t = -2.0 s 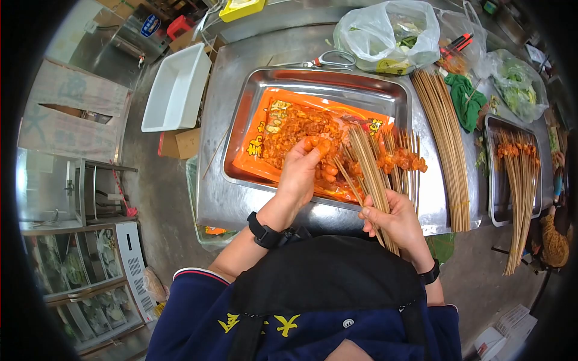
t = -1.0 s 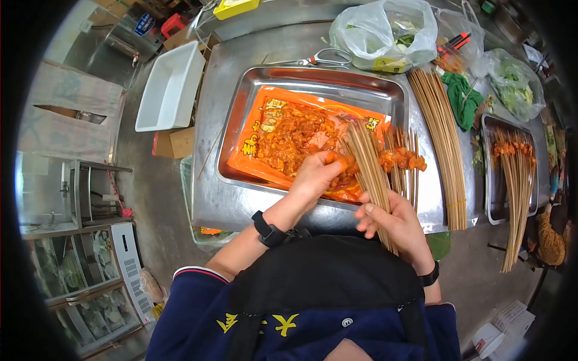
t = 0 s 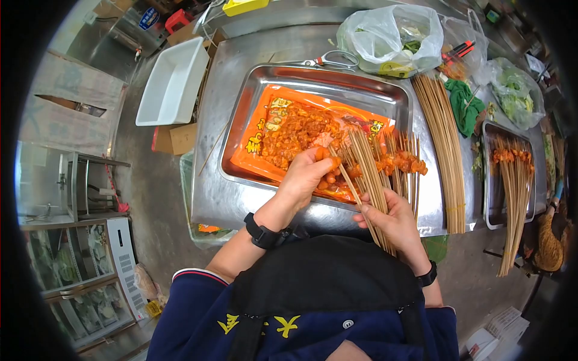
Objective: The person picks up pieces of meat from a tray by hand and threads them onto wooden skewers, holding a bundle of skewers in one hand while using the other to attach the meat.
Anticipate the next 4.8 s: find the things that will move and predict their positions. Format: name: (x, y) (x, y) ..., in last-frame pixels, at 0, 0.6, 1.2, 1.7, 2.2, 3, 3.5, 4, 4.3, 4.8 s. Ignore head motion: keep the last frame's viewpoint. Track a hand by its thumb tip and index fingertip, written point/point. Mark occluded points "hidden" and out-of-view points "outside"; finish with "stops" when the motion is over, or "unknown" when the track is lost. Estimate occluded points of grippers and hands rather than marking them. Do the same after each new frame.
marinated meat piece: hidden hidden (315, 145) (310, 142) (314, 143) (343, 167) (361, 171) (378, 167) hidden hidden
left hand: (337, 158)/(341, 159) (322, 166)/(322, 153) (314, 143)/(321, 143) (310, 137)/(321, 137) (314, 139)/(322, 139) (337, 164)/(346, 164) (357, 169)/(362, 169) (341, 152)/(346, 159) (338, 157)/(343, 161) (339, 157)/(345, 159)
right hand: (364, 205)/(361, 200) (367, 206)/(366, 203) (363, 209)/(363, 204) (363, 212)/(362, 208) (362, 212)/(361, 208) (364, 212)/(362, 204) (374, 210)/(373, 197) (361, 209)/(355, 204) (364, 203)/(362, 199) (364, 203)/(359, 195)

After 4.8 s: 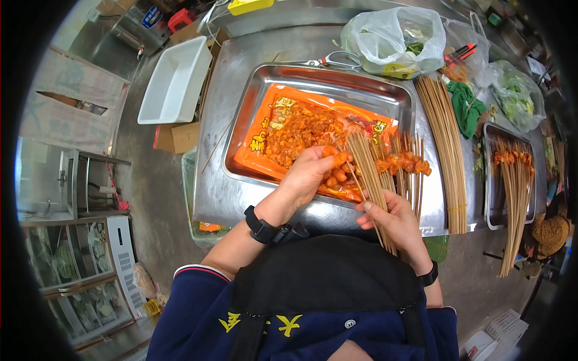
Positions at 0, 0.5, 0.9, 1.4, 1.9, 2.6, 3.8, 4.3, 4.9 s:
marinated meat piece: hidden hidden hidden hidden hidden hidden (328, 157) (322, 136) (322, 138)
left hand: (343, 156)/(350, 158) (350, 154)/(351, 156) (346, 154)/(349, 157) (311, 133)/(311, 132) (347, 152)/(350, 157) (347, 154)/(348, 155) (328, 162)/(325, 154) (319, 131)/(326, 126) (320, 132)/(327, 130)
right hand: (368, 202)/(363, 194) (372, 200)/(365, 193) (376, 196)/(370, 194) (375, 202)/(372, 196) (376, 201)/(368, 197) (373, 202)/(372, 198) (374, 206)/(372, 202) (367, 210)/(364, 205) (366, 210)/(364, 204)

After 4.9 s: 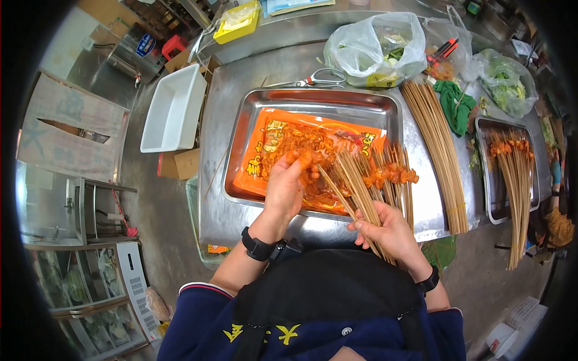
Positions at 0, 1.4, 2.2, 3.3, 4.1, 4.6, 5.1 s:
marinated meat piece: (305, 159) (338, 185) (369, 180) hidden hidden hidden hidden
left hand: (305, 153)/(312, 150) (334, 179)/(340, 179) (332, 176)/(337, 174) (292, 163)/(294, 160) (310, 195)/(309, 185) (321, 197)/(325, 179) (302, 172)/(302, 168)

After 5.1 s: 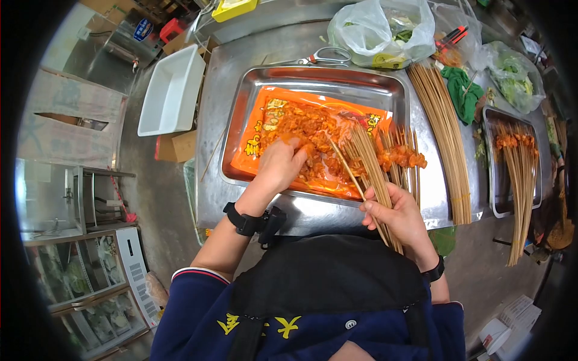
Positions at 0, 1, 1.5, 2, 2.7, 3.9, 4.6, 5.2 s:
marinated meat piece: hidden hidden hidden (304, 136) (313, 142) (322, 149) (322, 148) (338, 169)
single wooden skewer: (359, 189) (358, 189) (357, 189) (355, 194) (356, 194) (357, 197) (357, 198) (363, 200)
left hand: (304, 153)/(304, 149) (300, 146)/(304, 143) (303, 156)/(295, 149) (301, 132)/(311, 133) (309, 139)/(318, 132) (318, 144)/(326, 140) (317, 143)/(325, 138) (334, 161)/(342, 161)

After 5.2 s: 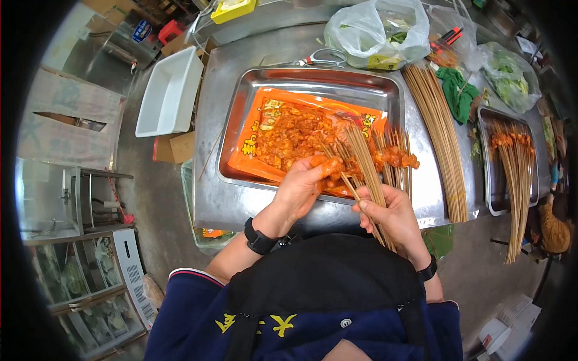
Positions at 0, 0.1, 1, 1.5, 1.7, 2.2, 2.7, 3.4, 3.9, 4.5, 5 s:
bundle of wooden skewers: (371, 179) (370, 177) (359, 178) (367, 176) (367, 175) (367, 175) (363, 177) stops
marinated meat piece: (333, 166) (336, 166) (369, 157) hidden hidden hidden hidden hidden hidden hidden hidden
marinated meat piece: hidden hidden hidden hidden hidden hidden (288, 148) (306, 142) (309, 146) stops
left hand: (329, 159)/(337, 159) (332, 162)/(340, 161) (339, 154)/(343, 157) (331, 157)/(337, 160) (330, 158)/(337, 161) (277, 149)/(274, 143) (293, 147)/(299, 149) (302, 145)/(308, 136) (308, 148)/(309, 136) (314, 153)/(315, 138) (307, 146)/(317, 138)

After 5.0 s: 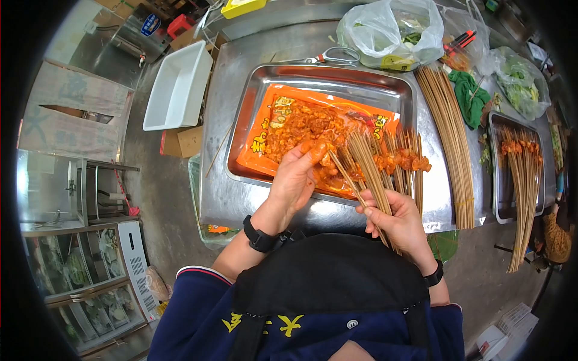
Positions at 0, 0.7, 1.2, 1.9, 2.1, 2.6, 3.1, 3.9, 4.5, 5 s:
marinated meat piece: (322, 149) (331, 158) (327, 152) (340, 164) (333, 150) (326, 150) (348, 171) (374, 163) hidden hidden
left hand: (318, 147)/(329, 139) (331, 156)/(340, 149) (322, 150)/(329, 142) (337, 162)/(339, 158) (331, 155)/(334, 150) (324, 145)/(330, 148) (345, 167)/(351, 170) (338, 151)/(346, 152) (303, 135)/(308, 136) (308, 144)/(305, 140)

